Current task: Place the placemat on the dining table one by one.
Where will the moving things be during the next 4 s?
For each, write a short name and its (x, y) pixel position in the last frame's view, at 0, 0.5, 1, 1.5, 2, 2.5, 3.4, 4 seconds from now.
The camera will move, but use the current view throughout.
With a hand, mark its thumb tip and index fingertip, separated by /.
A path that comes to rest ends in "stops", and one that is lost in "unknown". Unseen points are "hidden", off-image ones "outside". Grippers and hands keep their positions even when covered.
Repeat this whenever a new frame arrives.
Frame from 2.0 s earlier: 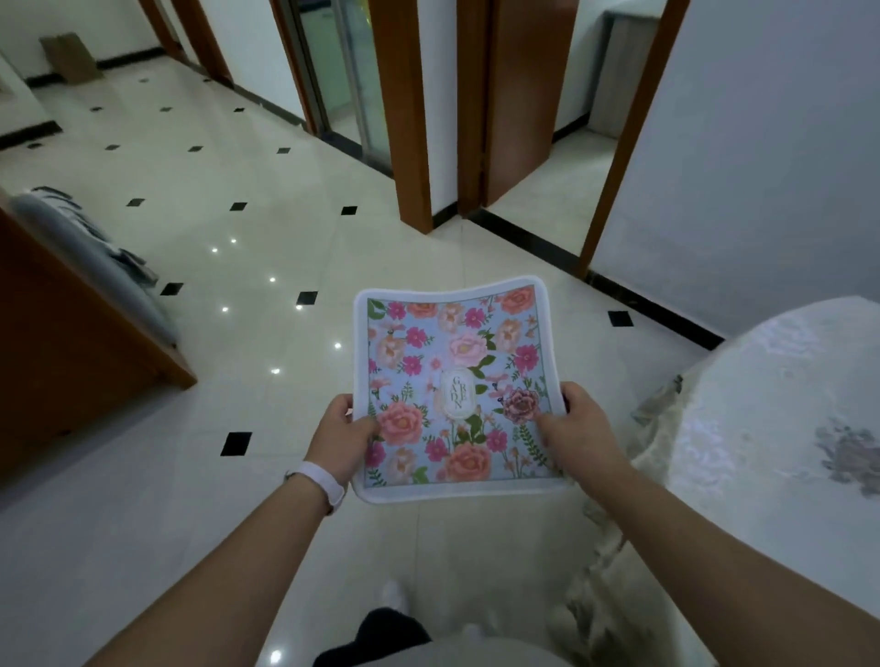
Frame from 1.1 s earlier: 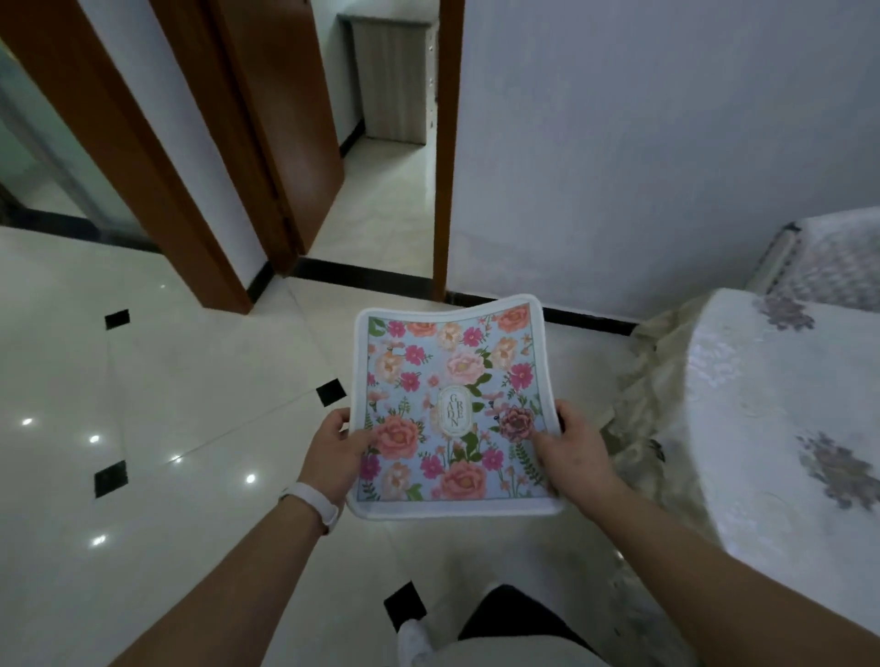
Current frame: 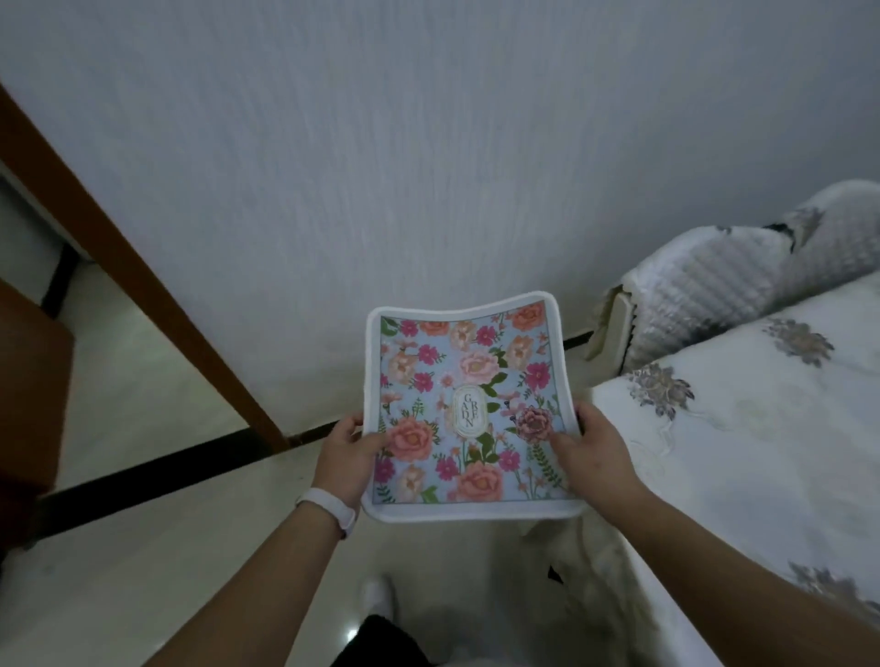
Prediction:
blue placemat with pink roses: (469, 410) (466, 288) (532, 214) (635, 169) (778, 187) (877, 245) outside outside
left hand: (396, 435)/(388, 420) (418, 289)/(417, 282) (481, 225)/(482, 217) (581, 171)/(585, 165) (721, 176)/(726, 172) (849, 223)/(858, 221) outside outside
right hand: (548, 424)/(550, 414) (515, 302)/(528, 303) (584, 239)/(593, 235) (678, 194)/(688, 191) (808, 234)/(818, 231) (869, 300)/(878, 303) outside outside

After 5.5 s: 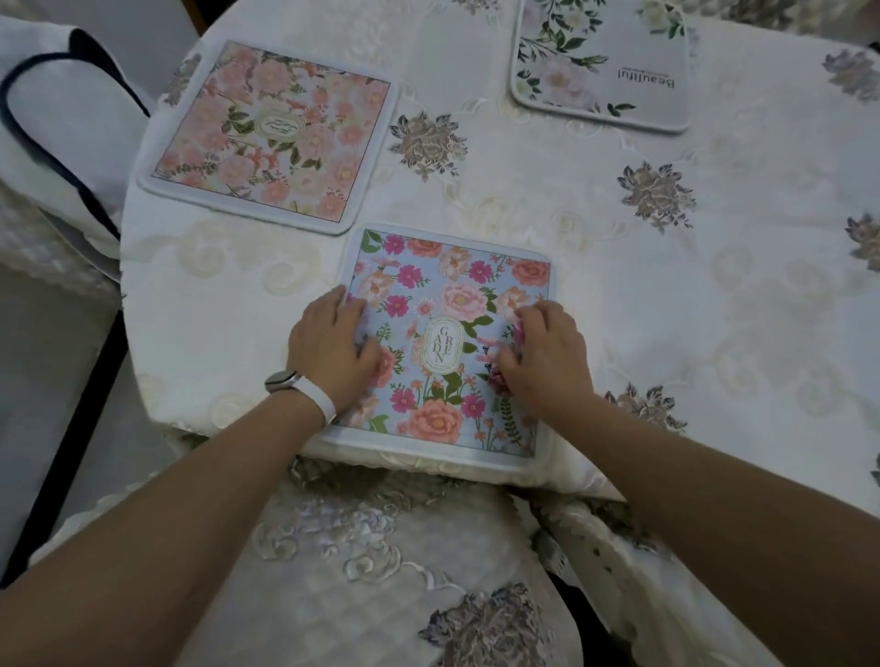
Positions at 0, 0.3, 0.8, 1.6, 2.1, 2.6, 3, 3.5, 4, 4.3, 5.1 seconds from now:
left hand: (372, 336)/(356, 306) (430, 295)/(430, 260) (434, 276)/(420, 231) (428, 309)/(420, 266) (417, 380)/(414, 334) (374, 384)/(361, 331) (440, 446)/(426, 387) (351, 455)/(324, 372) (564, 450)/(533, 396) (770, 493)/(736, 416) outside
right hand: (506, 343)/(521, 314) (450, 304)/(457, 267) (475, 281)/(497, 242) (466, 311)/(472, 274) (439, 375)/(448, 332) (503, 379)/(523, 335) (459, 436)/(470, 382) (547, 425)/(565, 379) (711, 455)/(698, 412) outside outside

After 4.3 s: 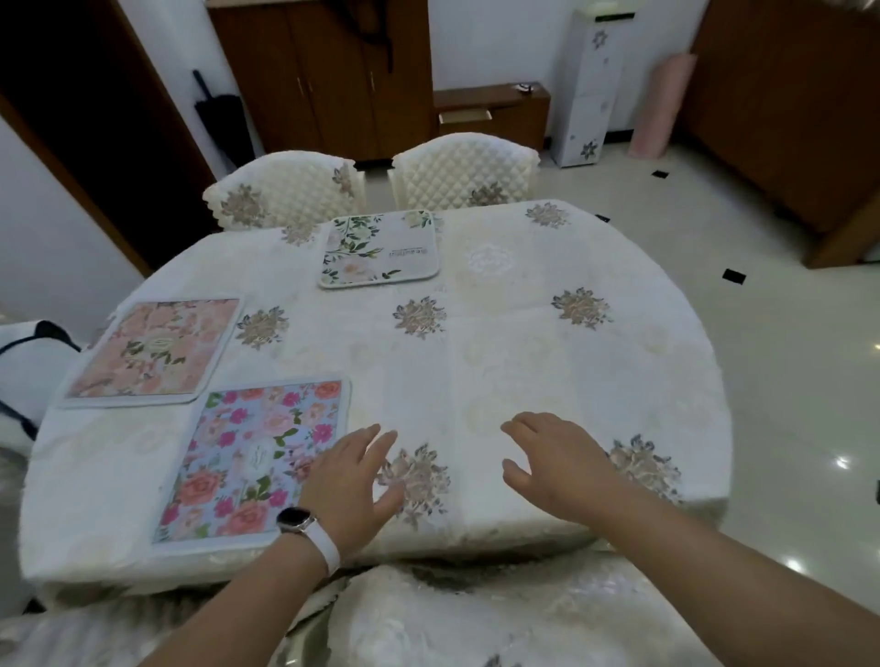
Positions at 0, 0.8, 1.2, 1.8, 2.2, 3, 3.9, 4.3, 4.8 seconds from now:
left hand: (400, 482)/(390, 441) (582, 441)/(571, 408) (677, 442)/(662, 418) outside outside (853, 201)/(838, 196) (742, 109)/(728, 108) (672, 118)/(662, 114) (579, 92)/(569, 94)
right hand: (503, 456)/(500, 421) (684, 442)/(669, 417) (772, 440)/(757, 407) outside outside outside (779, 104)/(762, 114) (708, 98)/(693, 104) (611, 71)/(599, 78)

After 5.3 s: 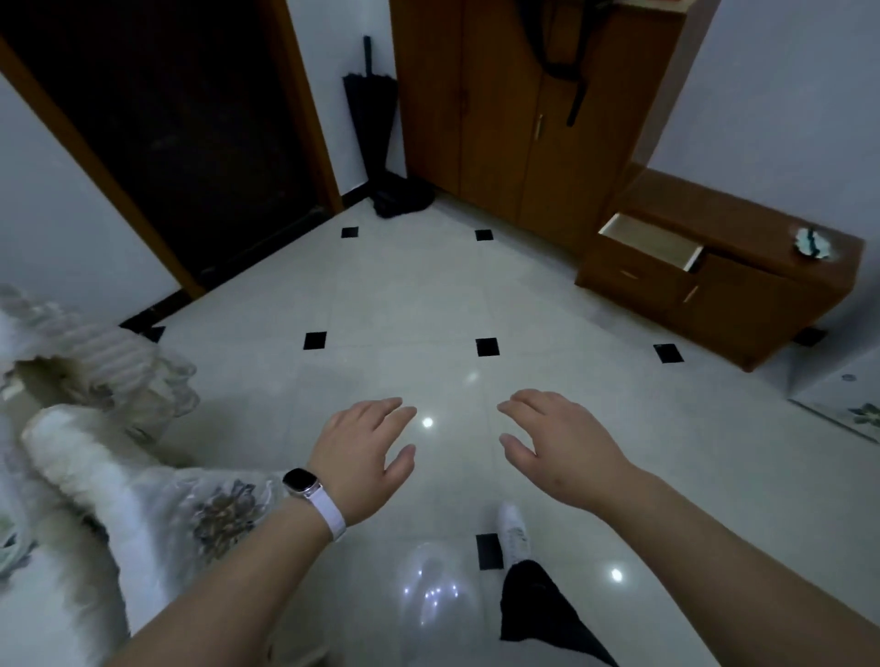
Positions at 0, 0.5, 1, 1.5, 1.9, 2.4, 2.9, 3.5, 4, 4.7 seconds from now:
left hand: (406, 449)/(405, 420) (383, 309)/(368, 294) (247, 324)/(227, 317) (58, 303)/(46, 303) outside outside outside outside outside outside
right hand: (505, 434)/(501, 402) (429, 276)/(417, 265) (297, 272)/(283, 267) (109, 254)/(97, 252) outside outside outside outside outside outside

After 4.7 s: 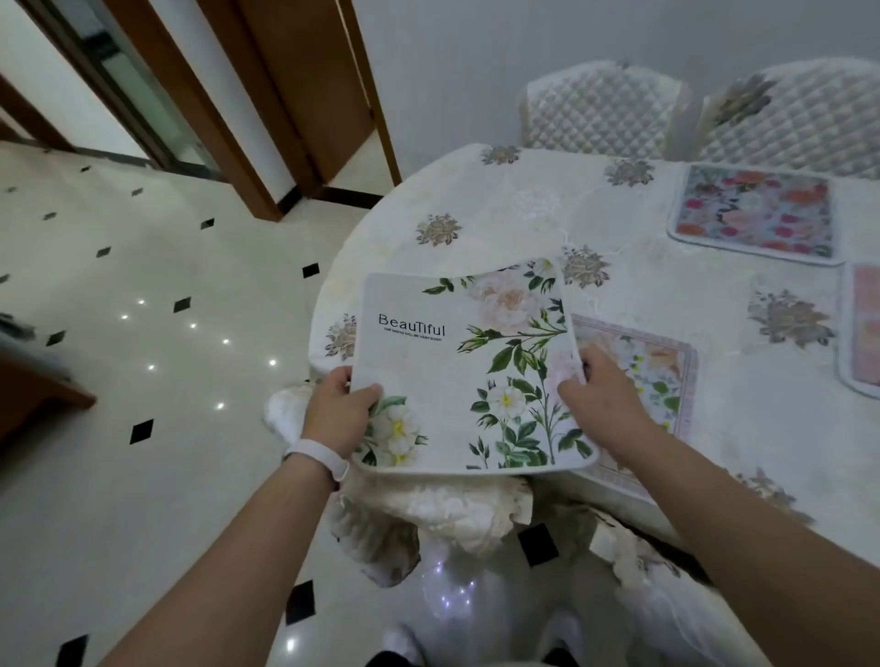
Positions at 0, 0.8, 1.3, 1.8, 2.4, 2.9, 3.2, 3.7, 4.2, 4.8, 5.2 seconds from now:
white floral 'Beautiful' placemat: (470, 371) (116, 439) (36, 440) (71, 318) (183, 238) (204, 174) (242, 153) (312, 100) (389, 70) (451, 38) (510, 47)
left hand: (378, 387)/(377, 374) outside outside outside (120, 246)/(120, 241) (159, 180)/(157, 173) (197, 155)/(197, 151) (271, 99)/(269, 92) (359, 66)/(358, 59) (434, 30)/(436, 26) (497, 32)/(501, 28)
right hand: (563, 378)/(560, 362) (158, 426)/(156, 416) (79, 404)/(80, 396) (112, 285)/(115, 282) (198, 218)/(202, 218) (204, 156)/(203, 158) (249, 137)/(254, 141) (324, 86)/(328, 86) (392, 62)/(393, 59) (438, 33)/(435, 42) (490, 51)/(488, 48)

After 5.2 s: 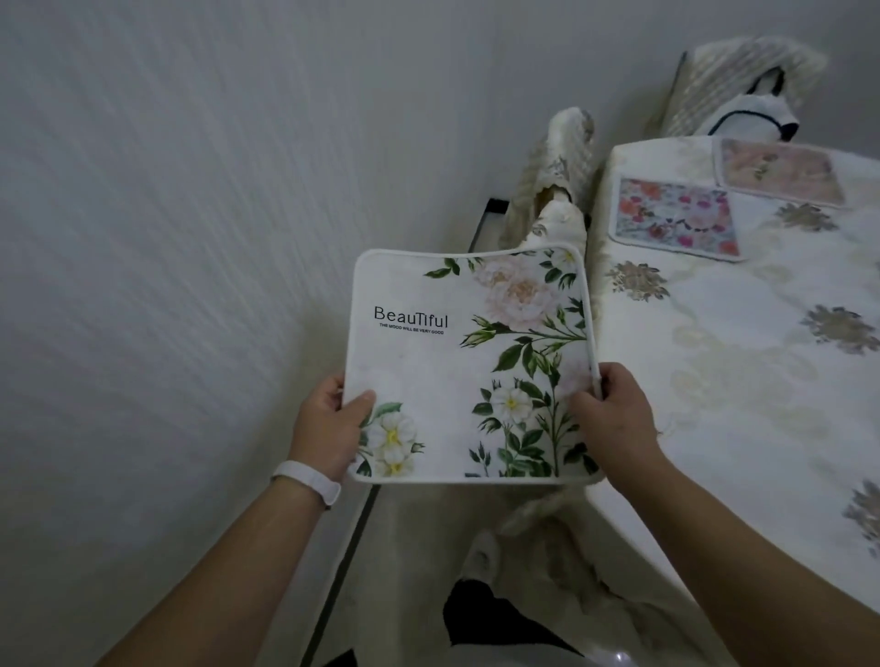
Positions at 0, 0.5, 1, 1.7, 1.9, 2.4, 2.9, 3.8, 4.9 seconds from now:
white floral 'Beautiful' placemat: (472, 364) (550, 259) (630, 242) (675, 287) (683, 305) (692, 330) (683, 335) stops
left hand: (370, 396)/(368, 383) (466, 253)/(467, 245) (564, 213)/(571, 206) (651, 239)/(660, 238) (661, 253)/(668, 254) (669, 280)/(675, 282) (657, 283)/(666, 284) (748, 344)/(780, 355) (697, 335)/(729, 340)
right hand: (575, 385)/(580, 386) (632, 304)/(635, 298) (676, 302)/(679, 299) (671, 340)/(677, 336) (681, 359)/(684, 364) (682, 377)/(685, 379) (671, 381)/(682, 393) (752, 350)/(786, 363) (699, 339)/(730, 349)

